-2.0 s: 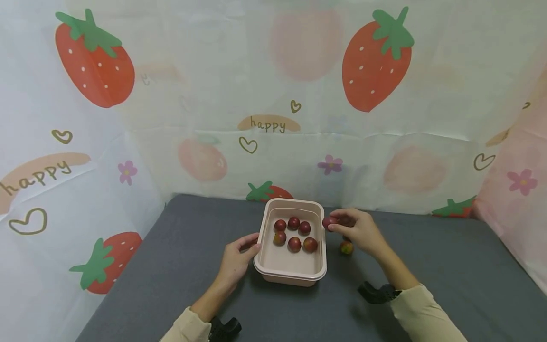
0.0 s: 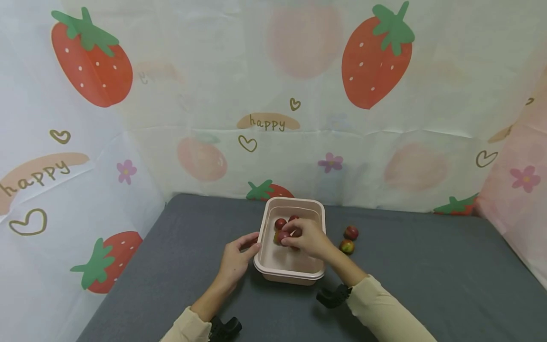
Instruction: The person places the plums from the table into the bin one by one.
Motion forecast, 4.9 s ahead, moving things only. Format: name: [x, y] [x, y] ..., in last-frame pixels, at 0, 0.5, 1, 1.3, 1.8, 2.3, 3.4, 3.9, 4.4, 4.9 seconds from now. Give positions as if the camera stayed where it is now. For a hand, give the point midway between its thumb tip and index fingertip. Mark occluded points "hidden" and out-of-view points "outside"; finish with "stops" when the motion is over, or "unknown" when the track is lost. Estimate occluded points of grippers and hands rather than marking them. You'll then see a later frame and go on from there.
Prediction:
red plum: [284, 237] [280, 241] [270, 265] stops
right hand: [278, 231] [274, 233] [277, 232] [289, 223] [323, 212] [340, 215] [342, 224] stops

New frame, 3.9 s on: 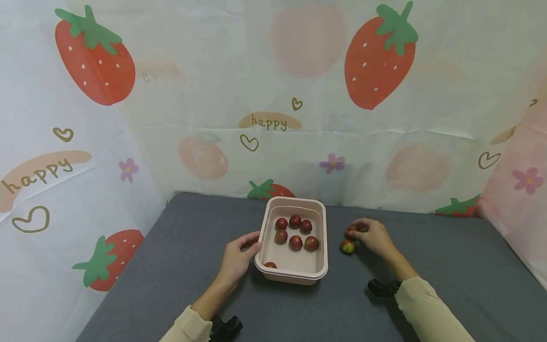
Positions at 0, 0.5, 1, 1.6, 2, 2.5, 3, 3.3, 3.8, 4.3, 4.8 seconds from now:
red plum: [351, 233] [352, 232] [351, 230] [351, 226] [346, 224] [340, 221] [336, 220] [330, 219] [321, 220] [312, 220] [304, 222]
right hand: [342, 225] [343, 225] [342, 222] [341, 219] [337, 217] [332, 215] [327, 215] [323, 214] [315, 214] [306, 216] [298, 217]

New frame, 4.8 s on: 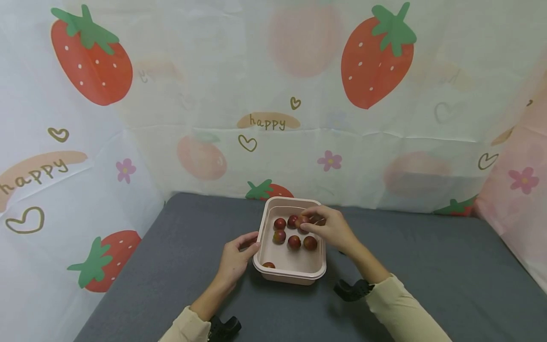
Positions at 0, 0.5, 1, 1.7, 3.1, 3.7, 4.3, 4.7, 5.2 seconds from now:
red plum: [302, 222] [297, 225] [293, 228] [285, 234] [277, 243] [272, 253] stops
right hand: [296, 218] [292, 221] [287, 224] [279, 227] [271, 236] [271, 235] [297, 221] [321, 221] [335, 232]

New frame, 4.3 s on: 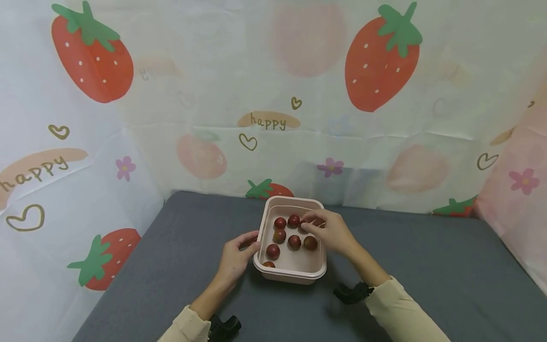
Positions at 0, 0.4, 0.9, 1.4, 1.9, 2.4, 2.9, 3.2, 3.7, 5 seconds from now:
yellow-green and red plum: [347, 246] [347, 246] [347, 246] [345, 247] [344, 247] [344, 248] [346, 248] [347, 245] [347, 240] [346, 232]
right hand: [297, 220] [322, 220] [335, 231] [337, 239] [335, 241] [336, 242] [337, 241] [337, 239] [338, 235] [337, 228]

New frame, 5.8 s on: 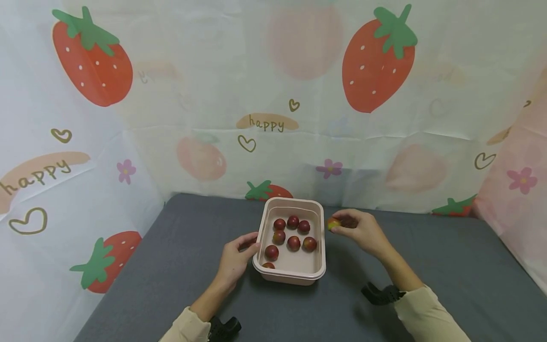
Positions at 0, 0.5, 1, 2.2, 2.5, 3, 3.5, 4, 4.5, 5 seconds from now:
yellow-green and red plum: [333, 224] [318, 222] [305, 223] [293, 223] [292, 233] stops
right hand: [325, 220] [311, 218] [298, 217] [286, 222] [286, 222] [294, 220] [306, 221] [322, 221] [331, 224] [333, 226]

